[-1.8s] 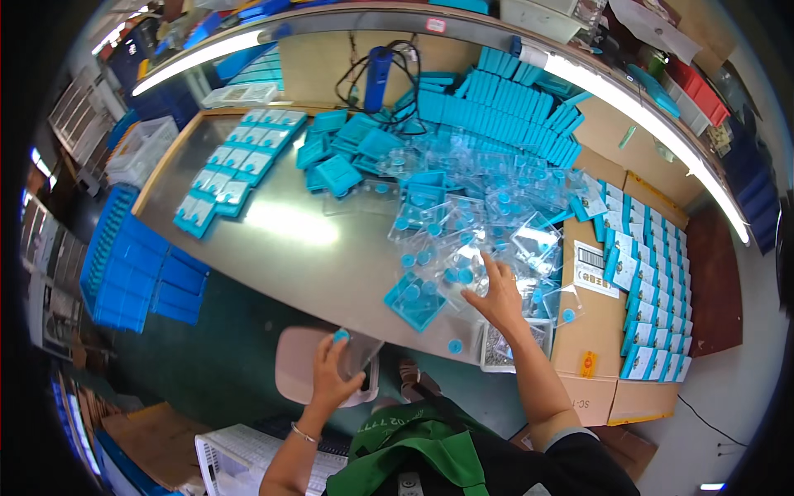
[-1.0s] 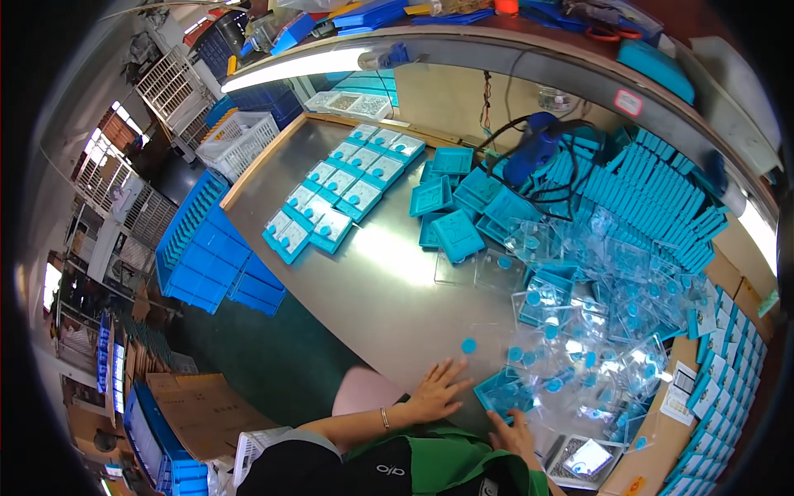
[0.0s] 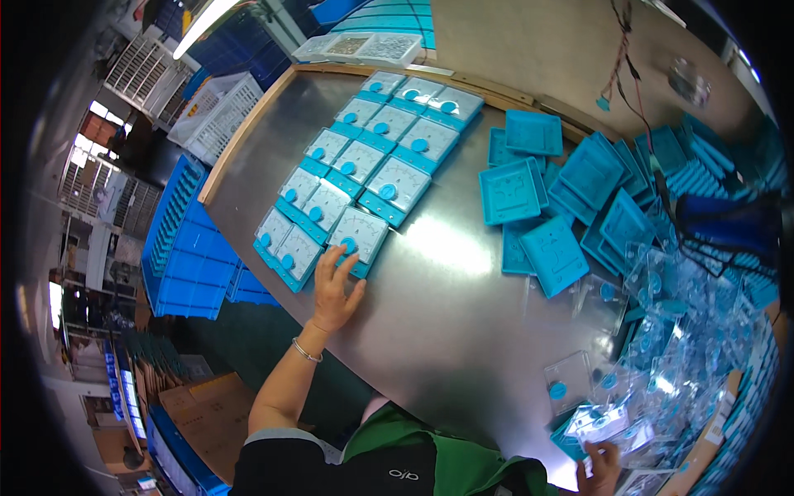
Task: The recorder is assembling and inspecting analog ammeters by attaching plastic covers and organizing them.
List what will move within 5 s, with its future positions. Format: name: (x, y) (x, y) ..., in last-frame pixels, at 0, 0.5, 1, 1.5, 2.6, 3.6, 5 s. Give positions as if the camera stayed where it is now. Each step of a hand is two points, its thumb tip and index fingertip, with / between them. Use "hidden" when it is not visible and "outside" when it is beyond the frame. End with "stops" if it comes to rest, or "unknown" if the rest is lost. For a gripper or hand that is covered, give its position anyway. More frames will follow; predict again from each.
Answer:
left hand: (360, 284)/(355, 258) (366, 292)/(366, 263) (383, 295)/(377, 259) (381, 295)/(378, 261) (501, 467)/(525, 472) (561, 492)/(584, 493) (589, 437)/(600, 440)
right hand: (585, 463)/(591, 443) (456, 376)/(449, 346) (377, 235)/(374, 222) (383, 238)/(385, 224) (441, 452)/(437, 452) (548, 483)/(550, 479) (720, 403)/(722, 398)

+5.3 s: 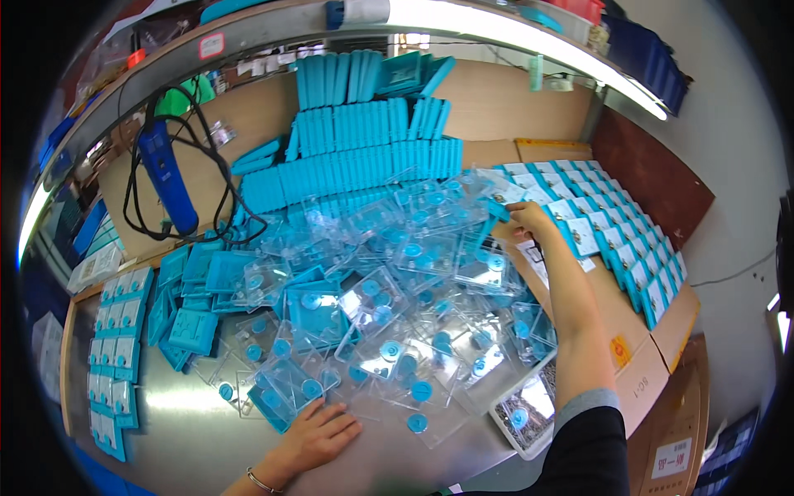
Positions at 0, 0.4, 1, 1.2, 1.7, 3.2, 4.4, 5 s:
blue ammeter with white dial: (506, 198) (544, 187) outside outside outside (272, 492) (276, 484) outside
clear cover with blue knob: (354, 386) (354, 386) (354, 386) (354, 386) (354, 386) (367, 431) (371, 448) (353, 464)
thin black tweezers: hidden hidden outside outside outside (438, 447) hidden hidden
left hand: (347, 440)/(361, 431) (348, 444)/(357, 434) outside/(331, 460) outside/(338, 485) outside outside/(277, 476) (280, 489)/(280, 471) (304, 484)/(340, 481)
right hand: (509, 217)/(502, 213) (545, 199)/(543, 194) outside/(372, 492) outside/(395, 467) outside (373, 432)/(380, 429) (374, 482)/(361, 459) outside/(345, 471)

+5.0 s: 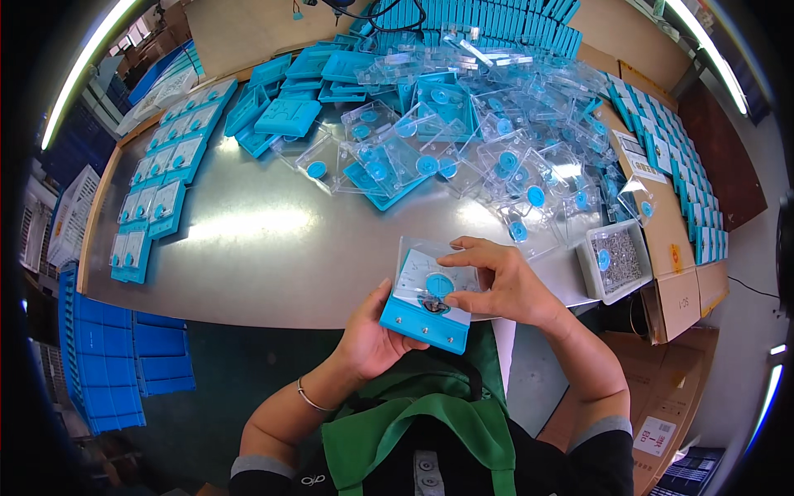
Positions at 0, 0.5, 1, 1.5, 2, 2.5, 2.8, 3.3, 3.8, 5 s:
blue ammeter with white dial: (429, 301) (434, 297) (429, 303) (425, 299) (432, 312) (433, 317) (436, 318) (435, 323) (430, 325) (368, 267)
clear cover with blue knob: (435, 274) (435, 279) (426, 290) (424, 289) (431, 302) (432, 307) (436, 308) (437, 312) (431, 315) (347, 276)
thin black tweezers: hidden hidden hidden hidden (470, 383) (469, 386) (471, 386) (471, 387) (470, 389) (483, 303)
left hand: (383, 283)/(425, 285) (383, 289)/(425, 288) (398, 303)/(424, 286) (408, 328)/(416, 288) (408, 339)/(417, 298) (409, 347)/(419, 302) (414, 348)/(423, 302) (411, 351)/(423, 306) (405, 353)/(418, 310) (382, 302)/(334, 229)
right hand: (455, 307)/(446, 261) (451, 310)/(445, 270) (446, 328)/(434, 285) (459, 317)/(452, 307) (436, 315)/(420, 305) (435, 311)/(415, 311) (436, 310)/(414, 312) (431, 313)/(411, 318) (424, 313)/(406, 320) (395, 321)/(414, 305)

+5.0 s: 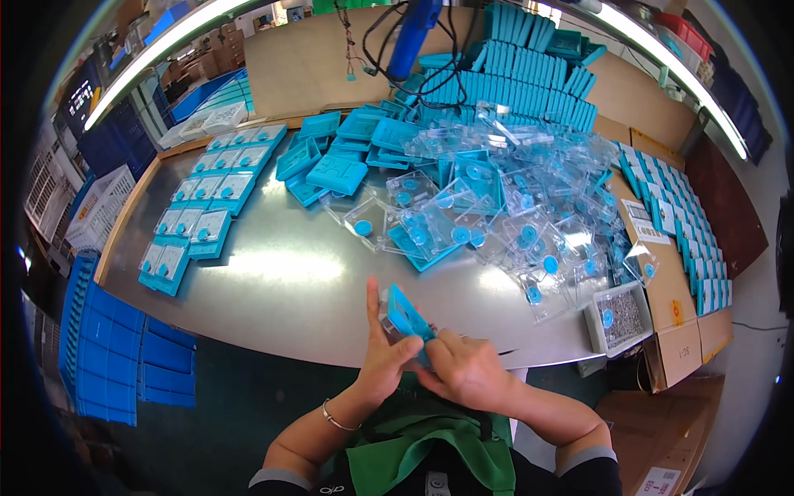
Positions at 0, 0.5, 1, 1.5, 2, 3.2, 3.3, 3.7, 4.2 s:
blue ammeter with white dial: (408, 317) (362, 331) (372, 324) (365, 322) (367, 348) (377, 331) (372, 330) (229, 299) (180, 271)
clear cover with blue knob: (392, 322) (336, 325) (341, 310) (344, 317) (346, 324) (362, 330) (355, 329) (222, 295) (182, 266)
blue plastic back cover: (424, 239) (410, 211) (439, 311) (426, 294) (425, 279) (398, 333) (392, 332) (242, 301) (188, 278)
thin black tweezers: (502, 353) hidden hidden hidden hidden hidden hidden (463, 366) hidden
left hand: (420, 347)/(380, 283) (349, 328)/(362, 284) (345, 322)/(365, 281) (365, 303)/(379, 277) (353, 334)/(392, 302) (393, 363)/(370, 287) (391, 363)/(363, 286) (244, 314)/(213, 276) (197, 274)/(179, 248)
right hand: (425, 365)/(444, 353) (424, 232)/(434, 233) (486, 323)/(490, 339) (454, 324)/(462, 299) (428, 312)/(440, 272) (400, 386)/(416, 319) (394, 384)/(410, 317) (434, 377)/(426, 336) (615, 299)/(614, 287)

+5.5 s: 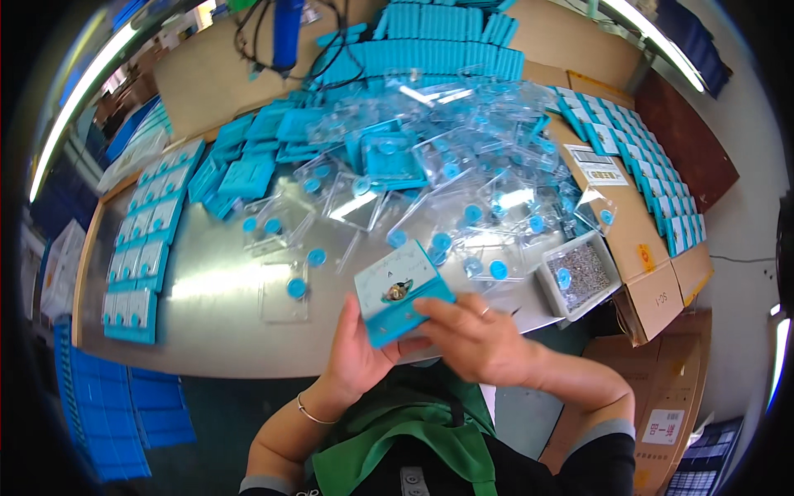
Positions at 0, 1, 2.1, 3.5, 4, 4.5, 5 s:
blue ammeter with white dial: (402, 291) (399, 355) (261, 339) (350, 340) (363, 346) (355, 349) (369, 361)
clear cover with blue knob: (285, 291) (285, 291) (316, 330) (342, 325) (355, 332) (353, 340) (367, 350)
thin black tweezers: hidden (405, 361) (407, 326) hidden hidden hidden hidden
left hand: (356, 301)/(397, 285) (394, 368)/(402, 349) (258, 360)/(261, 336) (300, 335)/(341, 326) (313, 336)/(355, 328) (347, 373)/(359, 341) (345, 381)/(368, 351)
right hand: (459, 331)/(436, 315) (437, 313)/(416, 298) (338, 355)/(322, 324) (362, 351)/(351, 303) (377, 361)/(359, 315) (407, 341)/(395, 315) (382, 377)/(371, 368)

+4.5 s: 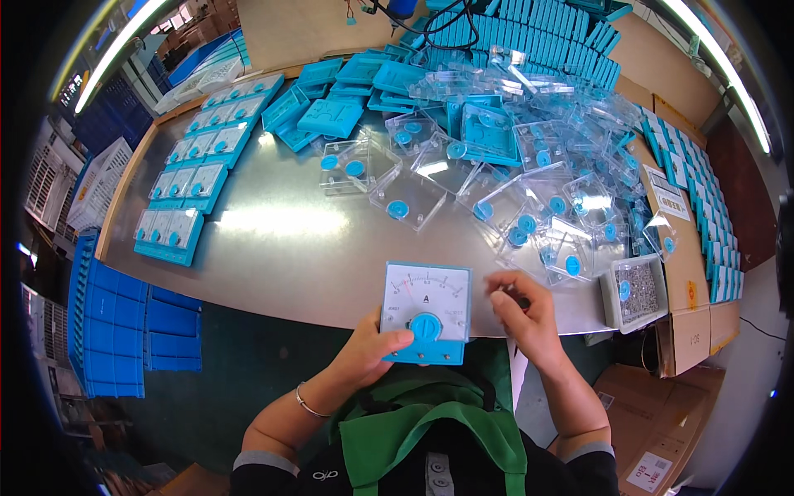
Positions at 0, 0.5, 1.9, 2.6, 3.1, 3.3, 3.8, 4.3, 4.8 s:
blue ammeter with white dial: (424, 312) (435, 328) (416, 269) (322, 265) (267, 284) (336, 305) (343, 315) (343, 314) (316, 260)
clear cover with blue knob: (426, 303) (425, 318) (392, 269) (257, 251) (206, 271) (282, 285) (301, 320) (292, 317) (295, 255)
blue plastic back cover: (330, 117) (330, 117) (330, 117) (331, 113) (351, 247) (403, 273) (430, 283) (363, 315) (330, 258)
left hand: (413, 336)/(427, 305) (411, 344)/(434, 318) (402, 308)/(361, 234) (297, 275)/(312, 220) (236, 290)/(266, 239) (301, 298)/(344, 262) (338, 348)/(333, 263) (355, 358)/(334, 264) (334, 300)/(295, 227)
right hand: (479, 316)/(473, 287) (441, 347)/(432, 336) (430, 311)/(446, 296) (340, 134)/(344, 114) (408, 250)/(388, 224) (451, 288)/(438, 261) (437, 327)/(452, 263) (386, 372)/(392, 293) (379, 330)/(384, 273)

